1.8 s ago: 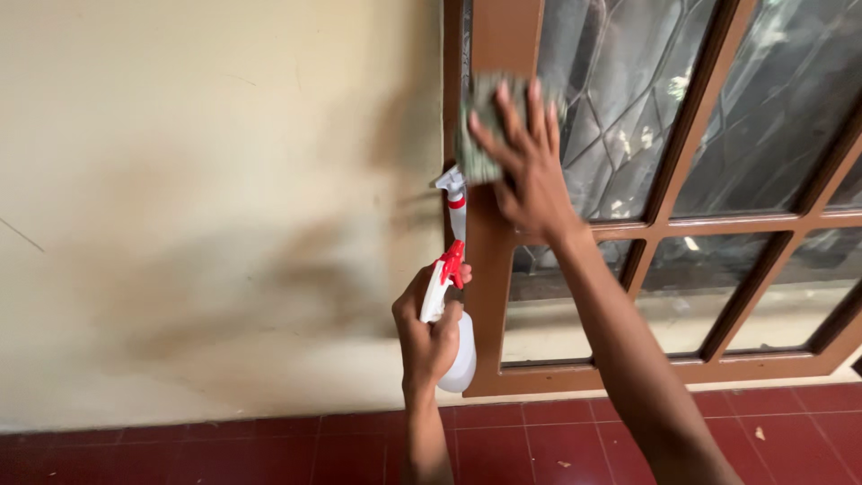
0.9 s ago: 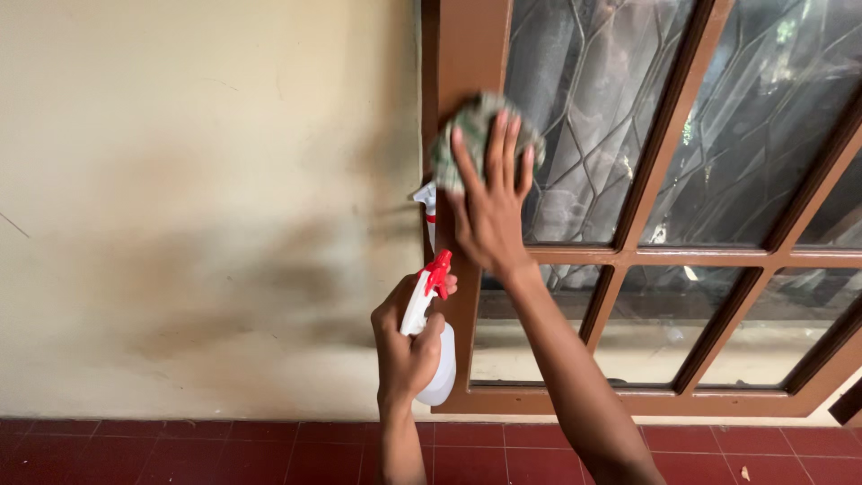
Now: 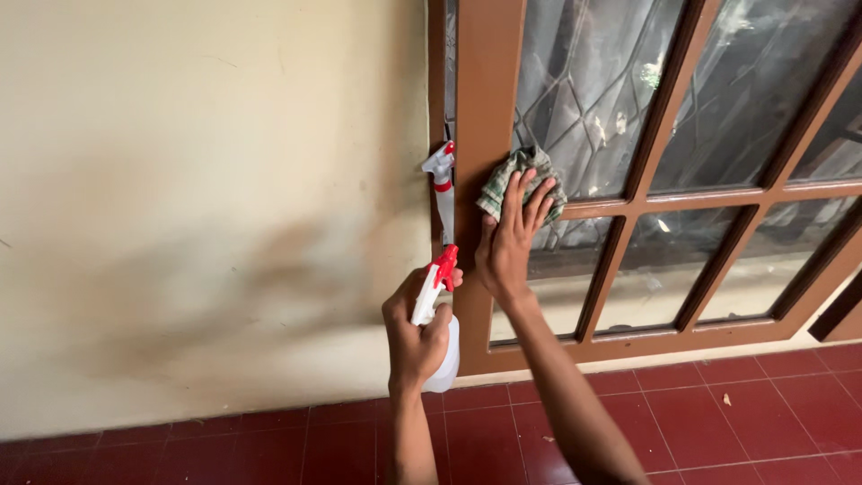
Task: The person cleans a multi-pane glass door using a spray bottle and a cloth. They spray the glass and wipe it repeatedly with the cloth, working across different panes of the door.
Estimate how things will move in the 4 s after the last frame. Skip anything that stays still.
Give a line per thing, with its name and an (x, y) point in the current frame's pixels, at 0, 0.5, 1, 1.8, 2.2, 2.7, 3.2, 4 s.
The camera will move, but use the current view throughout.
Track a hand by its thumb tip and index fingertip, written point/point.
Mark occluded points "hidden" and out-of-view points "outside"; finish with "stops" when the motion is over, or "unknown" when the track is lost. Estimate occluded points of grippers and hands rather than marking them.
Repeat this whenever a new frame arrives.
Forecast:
white spray bottle with red nozzle: (438, 323) (419, 331) (435, 318) (531, 309) (596, 293) (611, 280) (618, 280) (611, 282)
green patterned cloth: (521, 187) (605, 196) (539, 206) (621, 211) (655, 217) (677, 164) (676, 139) (659, 208)
left hand: (438, 305)/(451, 267) (418, 315)/(430, 270) (437, 302)/(453, 259) (534, 291)/(552, 254) (595, 279)/(612, 244) (609, 262)/(623, 229) (614, 264)/(629, 227) (608, 268)/(625, 231)
right hand: (489, 216)/(514, 176) (585, 219)/(590, 181) (539, 236)/(526, 197) (599, 244)/(598, 202) (655, 250)/(646, 213) (652, 200)/(673, 153) (644, 176)/(669, 129) (646, 244)/(648, 198)

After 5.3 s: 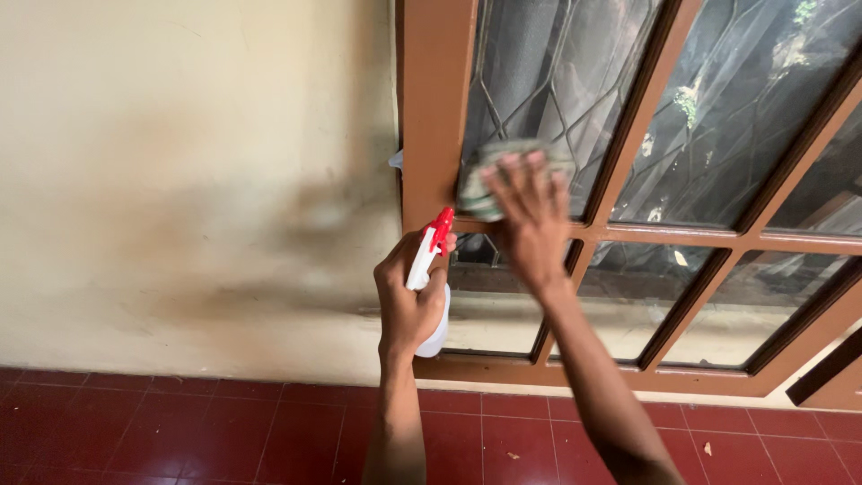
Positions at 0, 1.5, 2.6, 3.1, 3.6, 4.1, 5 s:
white spray bottle with red nozzle: (431, 286) (395, 232) (430, 265) (470, 265) (477, 273) (472, 273) (590, 233)
green patterned cloth: (516, 178) (556, 36) (570, 196) (560, 181) (578, 208) (572, 215) (638, 128)
left hand: (438, 257)/(447, 230) (403, 202)/(417, 149) (435, 245)/(453, 209) (479, 244)/(497, 206) (485, 255)/(507, 224) (479, 255)/(504, 224) (594, 212)/(614, 180)
right hand: (520, 196)/(500, 156) (545, 73)/(538, 1) (547, 217)/(566, 173) (548, 215)/(549, 165) (568, 241)/(562, 194) (558, 246)/(558, 204) (610, 181)/(611, 123)

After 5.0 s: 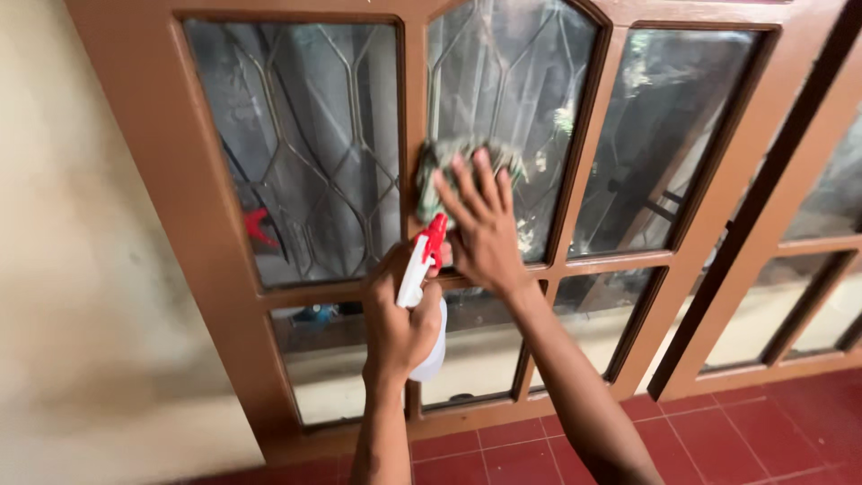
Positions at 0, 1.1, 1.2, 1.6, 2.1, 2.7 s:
white spray bottle with red nozzle: (424, 300) (458, 275) (452, 278) (490, 298) (581, 309) (611, 323)
green patterned cloth: (467, 178) (472, 107) (456, 171) (557, 138) (613, 160) (618, 192)
left hand: (425, 277)/(437, 242) (455, 252)/(474, 214) (453, 253)/(467, 215) (489, 277)/(507, 231) (574, 292)/(589, 253) (604, 307)/(614, 273)
right hand: (457, 229)/(439, 177) (447, 167)/(445, 104) (436, 215)/(423, 167) (553, 179)/(544, 132) (600, 203)/(609, 153) (604, 232)/(612, 187)

